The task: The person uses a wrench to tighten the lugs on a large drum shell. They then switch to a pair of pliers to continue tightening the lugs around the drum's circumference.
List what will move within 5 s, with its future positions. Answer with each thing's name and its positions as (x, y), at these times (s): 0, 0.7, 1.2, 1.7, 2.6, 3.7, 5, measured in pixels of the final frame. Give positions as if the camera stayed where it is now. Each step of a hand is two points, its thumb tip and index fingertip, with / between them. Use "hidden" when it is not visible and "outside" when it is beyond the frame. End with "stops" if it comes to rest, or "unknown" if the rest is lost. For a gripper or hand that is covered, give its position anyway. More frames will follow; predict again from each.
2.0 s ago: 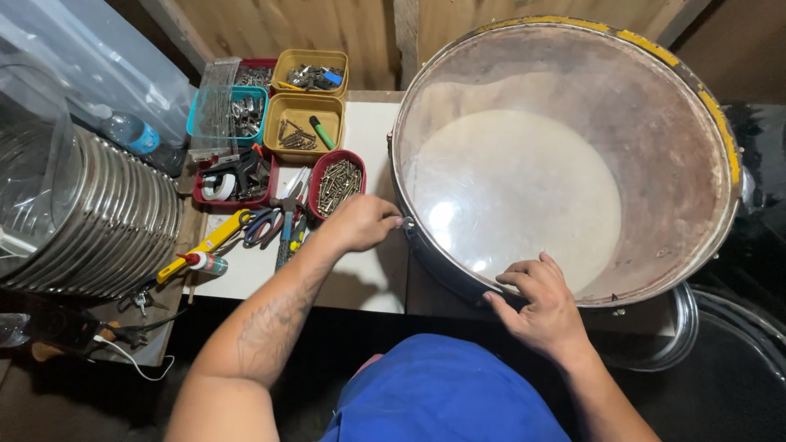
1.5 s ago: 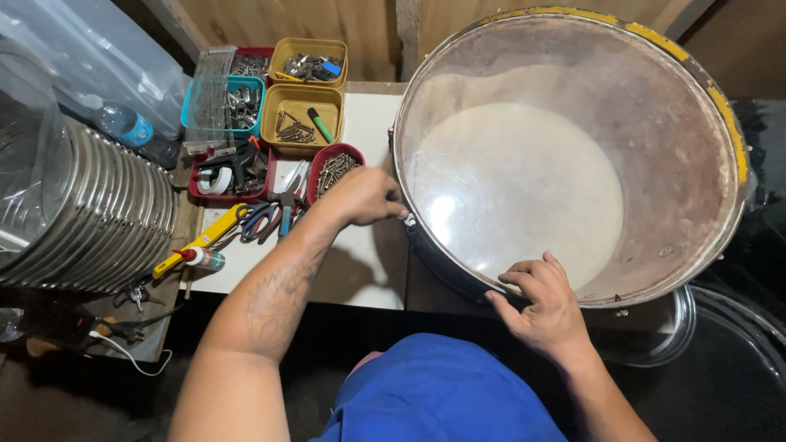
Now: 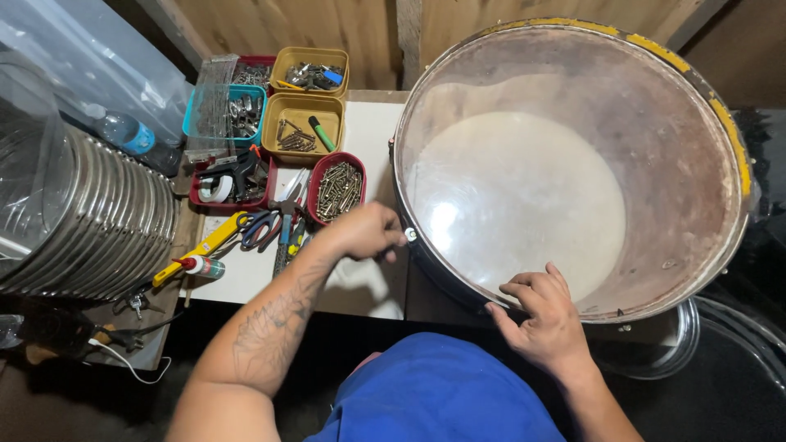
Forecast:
large drum with clear head and yellow-marked rim: (570, 171) (571, 172) (571, 172) (571, 171) (570, 173) (567, 173) (567, 151)
small silver wrench: (395, 231) (395, 236) (398, 225) (410, 280) (395, 225) (395, 243) (399, 221)
left hand: (407, 241)/(399, 246) (402, 232)/(405, 232) (409, 231)/(396, 229) (416, 249)/(417, 258) (406, 225)/(407, 222) (411, 245)/(408, 240) (415, 227)/(413, 213)
right hand: (489, 307)/(503, 291) (492, 306)/(506, 289) (492, 306)/(506, 289) (493, 305)/(498, 299) (491, 304)/(500, 297) (491, 305)/(500, 297) (529, 246)/(536, 241)

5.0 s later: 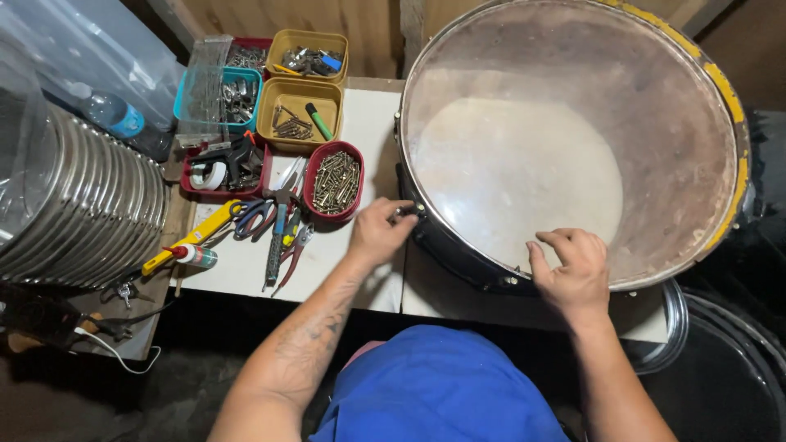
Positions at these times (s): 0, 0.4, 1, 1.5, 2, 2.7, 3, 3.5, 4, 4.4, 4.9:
small silver wrench: (398, 215) (403, 217) (403, 217) (397, 215) (398, 213) (400, 211) (400, 212) (399, 212) (389, 226) (425, 240) (406, 219)
left hand: (414, 222)/(412, 208) (416, 217)/(416, 211) (416, 218)/(415, 211) (409, 218)/(409, 206) (412, 218)/(410, 209) (416, 216)/(410, 207) (418, 219)/(411, 211) (415, 220)/(411, 212) (407, 222)/(405, 222) (454, 245)/(438, 239) (434, 221)/(417, 220)
right hand: (530, 243)/(537, 239) (532, 244)/(540, 241) (523, 283)/(529, 277) (527, 289)/(534, 278) (527, 289)/(536, 276) (527, 294)/(535, 279) (528, 293)/(535, 278) (527, 293)/(534, 278) (623, 281)/(632, 271) (613, 289)/(626, 285) (581, 295)/(590, 294)

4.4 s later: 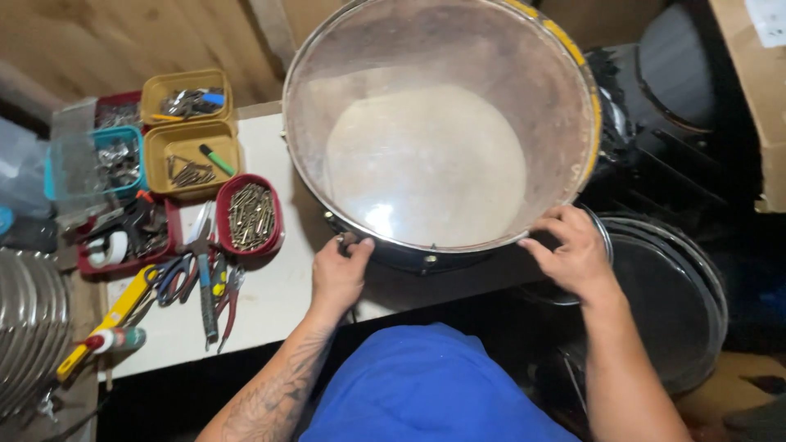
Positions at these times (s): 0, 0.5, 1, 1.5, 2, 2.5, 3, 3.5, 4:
large drum with clear head and yellow-marked rim: (441, 123) (442, 131) (445, 137) (445, 135) (450, 131) (426, 139) (443, 142) (447, 150) (443, 156)
small silver wrench: (343, 246) (320, 231) (318, 234) (323, 273) (239, 276) (239, 276) (239, 276) (239, 276) hidden
left hand: (371, 242)/(358, 241) (346, 225)/(333, 228) (339, 227)/(330, 223) (326, 278)/(324, 270) (97, 217)/(170, 200) (95, 213)/(175, 206) (321, 228)/(322, 182) (390, 296)/(390, 270) (388, 209)/(372, 185)
right hand: (523, 238)/(531, 231) (496, 253)/(503, 249) (457, 260)/(461, 253) (442, 279)/(444, 269) (401, 277)/(412, 269) (385, 259)/(397, 259) (419, 275)/(428, 274) (527, 281)/(535, 276) (546, 278)/(552, 266)

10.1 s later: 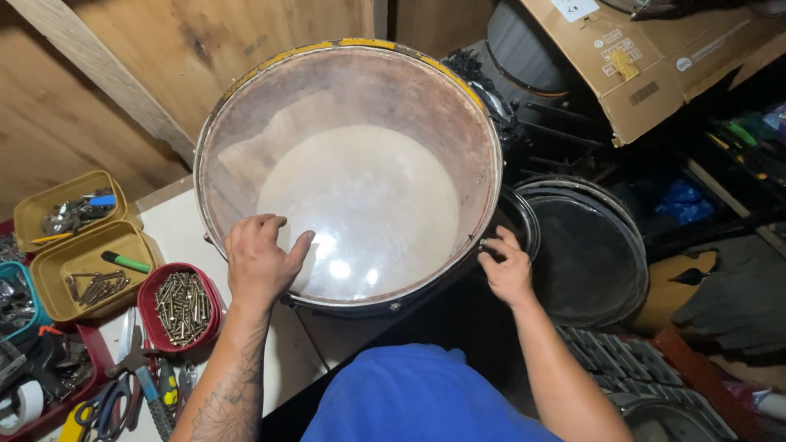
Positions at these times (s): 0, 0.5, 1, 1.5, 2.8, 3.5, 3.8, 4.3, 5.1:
large drum with clear head and yellow-marked rim: (349, 174) (348, 175) (348, 175) (349, 174) (347, 174) (346, 175) (348, 174) (323, 192) (321, 194)
left hand: (309, 235)/(283, 223) (308, 235)/(283, 222) (309, 235)/(283, 222) (309, 235)/(283, 222) (309, 235)/(283, 222) (310, 235)/(283, 223) (307, 234)/(280, 223) (219, 230)/(188, 219) (215, 228)/(186, 223)
right hand: (482, 255)/(485, 244) (479, 254)/(485, 241) (482, 256)/(486, 244) (479, 257)/(488, 244) (480, 254)/(487, 241) (491, 255)/(498, 240) (509, 195)/(510, 194) (482, 233)/(478, 239) (482, 225)/(481, 215)

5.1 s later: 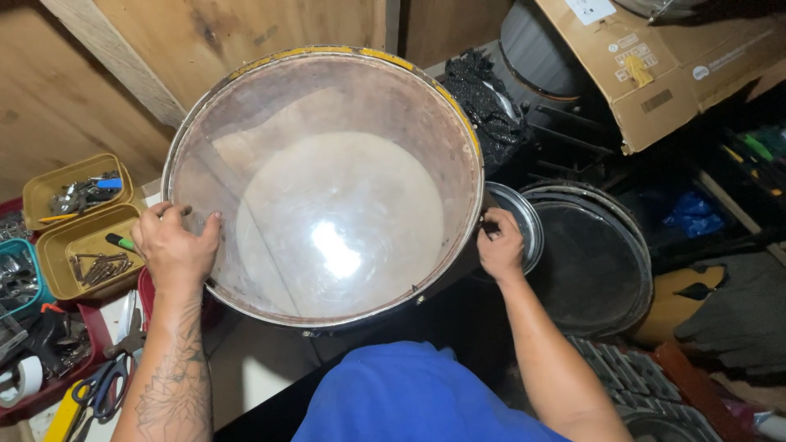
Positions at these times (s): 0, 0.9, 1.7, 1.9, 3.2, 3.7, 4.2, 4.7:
large drum with clear head and yellow-marked rim: (323, 188) (323, 189) (339, 171) stops
left hand: (216, 216)/(187, 210) (216, 216)/(188, 211) (229, 186)/(189, 164) (231, 186)/(190, 166) (227, 184)/(194, 172) stops

